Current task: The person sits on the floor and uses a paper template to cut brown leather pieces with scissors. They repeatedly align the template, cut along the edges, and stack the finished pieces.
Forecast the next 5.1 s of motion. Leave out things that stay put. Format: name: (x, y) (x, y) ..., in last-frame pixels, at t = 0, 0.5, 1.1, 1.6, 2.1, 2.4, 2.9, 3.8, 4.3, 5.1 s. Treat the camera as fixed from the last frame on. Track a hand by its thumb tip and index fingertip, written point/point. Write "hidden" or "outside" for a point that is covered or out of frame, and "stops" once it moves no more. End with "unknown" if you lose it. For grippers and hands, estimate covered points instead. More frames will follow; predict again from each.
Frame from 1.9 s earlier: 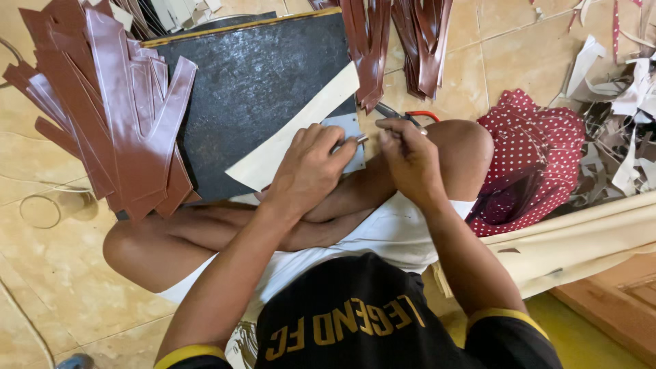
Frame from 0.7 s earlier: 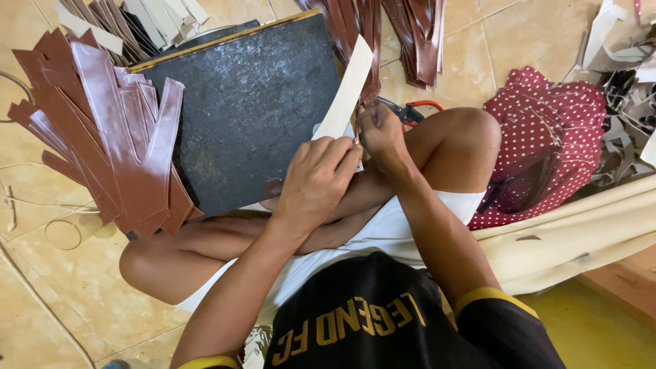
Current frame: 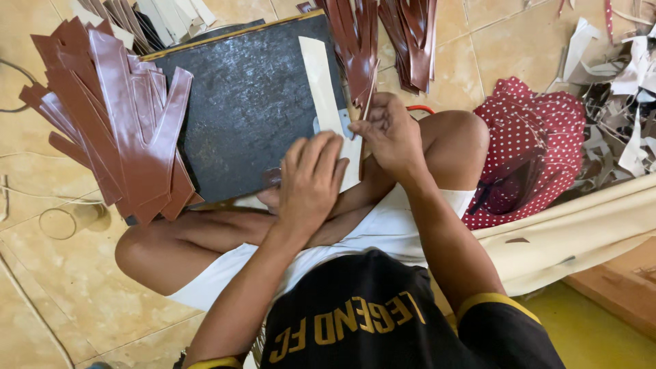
forked brown leather piece with cream backing: (336, 133) (340, 141) (350, 152) (347, 136) (365, 136) (364, 118) (372, 118) (378, 99) (491, 70) (258, 176)
left hand: (346, 166)/(338, 141) (344, 164)/(333, 138) (338, 160)/(334, 143) (339, 155)/(336, 138) (331, 163)/(336, 155) (348, 155)/(352, 145) (357, 160)/(351, 148) (361, 156)/(355, 146) (369, 142)/(344, 89) (337, 158)/(333, 133)
right hand: (355, 124)/(369, 105) (366, 162)/(349, 145) (368, 135)/(364, 123) (357, 148)/(343, 129) (375, 162)/(356, 151) (371, 139)/(368, 139) (363, 126)/(392, 112) (370, 111)/(397, 100) (466, 76)/(545, 28) (351, 142)/(350, 132)

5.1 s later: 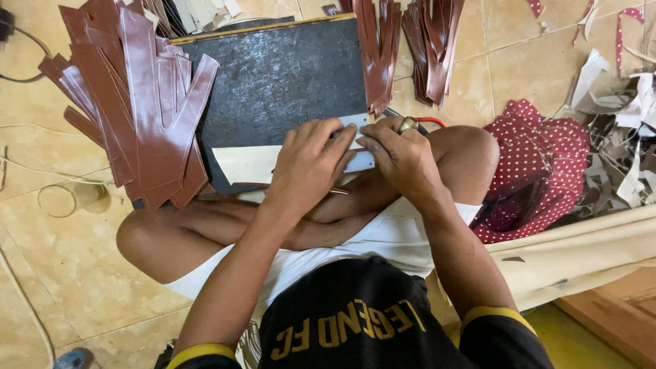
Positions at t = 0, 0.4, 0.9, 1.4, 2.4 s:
forked brown leather piece with cream backing: (272, 165) (269, 165) (275, 182) (354, 166) (374, 157)
left hand: (351, 155)/(351, 130) (348, 158)/(355, 142) (361, 150)/(364, 137) (365, 149)/(358, 143) (371, 156)/(360, 155)
right hand: (366, 141)/(366, 131) (376, 144)/(368, 136) (380, 127)/(378, 129) (379, 117)/(380, 130) (384, 117)/(394, 116)

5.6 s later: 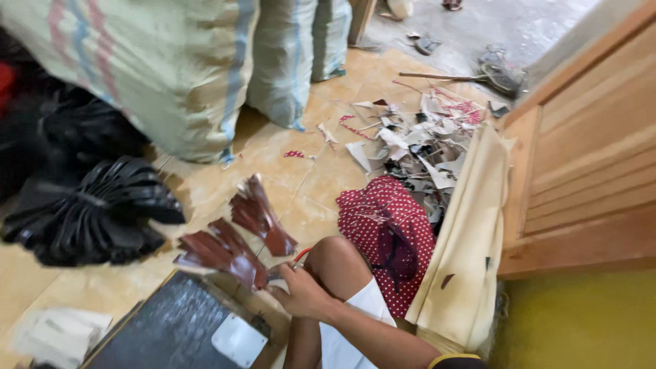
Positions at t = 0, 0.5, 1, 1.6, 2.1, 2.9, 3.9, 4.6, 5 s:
forked brown leather piece with cream backing: hidden outside (243, 329) (263, 326) (266, 326) (290, 328) (302, 304) (295, 293) (308, 181)
right hand: (271, 290)/(271, 272) (274, 299)/(266, 286) (270, 328)/(237, 340) (265, 300)/(253, 299) (280, 300)/(260, 304) (269, 271)/(278, 279) (287, 264)/(293, 261) (301, 251)/(305, 242) (330, 178)/(330, 180)

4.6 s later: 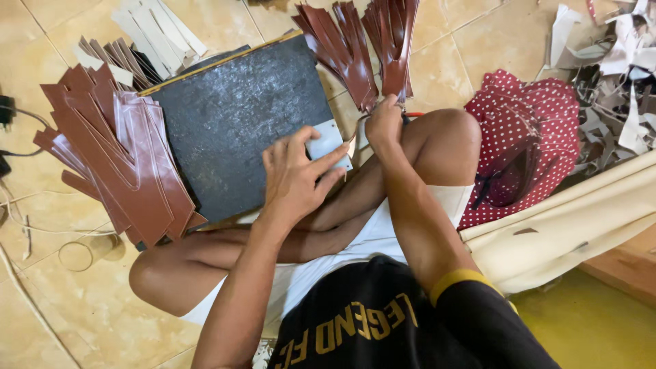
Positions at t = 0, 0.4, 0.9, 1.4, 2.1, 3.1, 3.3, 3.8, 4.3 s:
forked brown leather piece with cream backing: (352, 147) (465, 36) (319, 171) (269, 153) (259, 156) (308, 140) (320, 136) (335, 140) (304, 158)
right hand: (377, 109)/(387, 103) (519, 47)/(515, 51) (308, 222)/(303, 199) (314, 225)/(304, 219) (348, 152)/(337, 142) (355, 116)/(357, 128) (357, 116)/(360, 127) (394, 95)/(385, 105) (388, 110)/(390, 105)

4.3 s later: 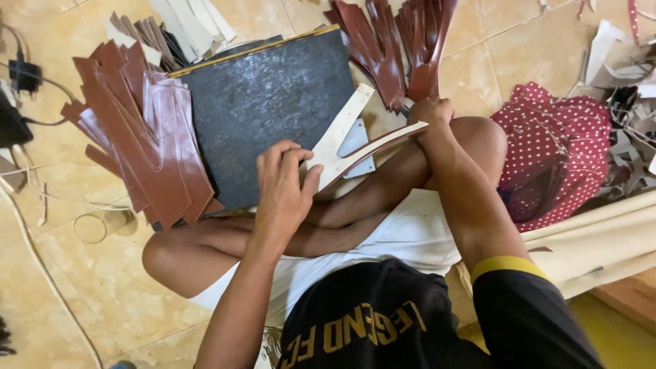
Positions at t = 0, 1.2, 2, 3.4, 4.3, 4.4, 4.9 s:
forked brown leather piece with cream backing: (328, 159) (286, 134) (330, 161) (330, 172) (324, 168) (317, 170) (342, 151)
red-handled scissors: (406, 111) (406, 111) (407, 272) (401, 258) (427, 247) (434, 258) (421, 281)
left hand: (319, 168)/(308, 149) (284, 172)/(303, 149) (333, 189)/(325, 157) (340, 201)/(335, 168) (314, 199)/(313, 159) (301, 194)/(299, 158) (338, 149)/(317, 151)
right hand: (415, 119)/(417, 115) (483, 144)/(480, 137) (376, 242)/(377, 233) (383, 254)/(383, 249) (417, 252)/(433, 248) (431, 268)/(440, 252) (402, 220)/(403, 208)

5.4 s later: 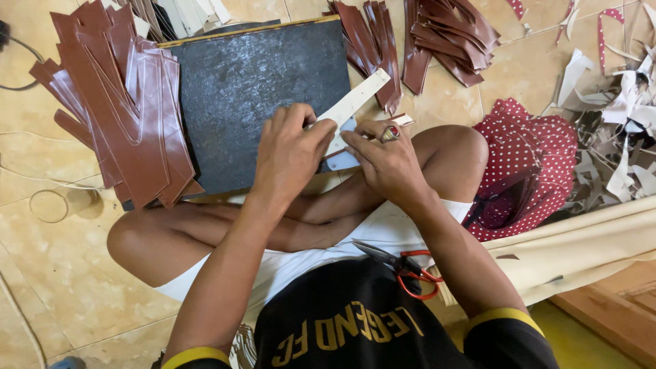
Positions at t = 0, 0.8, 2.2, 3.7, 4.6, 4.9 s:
forked brown leather piece with cream backing: (333, 125) (348, 146) (351, 129) (374, 115) (352, 156) (258, 102)
stack of folded brown leather pieces: (456, 36) (456, 36) (456, 36) (456, 36) (456, 36) (447, 25)
left hand: (330, 134)/(331, 126) (349, 155)/(341, 142) (344, 163)/(339, 154) (359, 160)/(355, 153) (330, 161)/(307, 109) (261, 120)/(238, 89)
right hand: (354, 149)/(345, 136) (362, 155)/(354, 138) (363, 158)/(351, 147) (367, 120)/(361, 130) (377, 174)/(369, 140) (428, 68)/(457, 12)

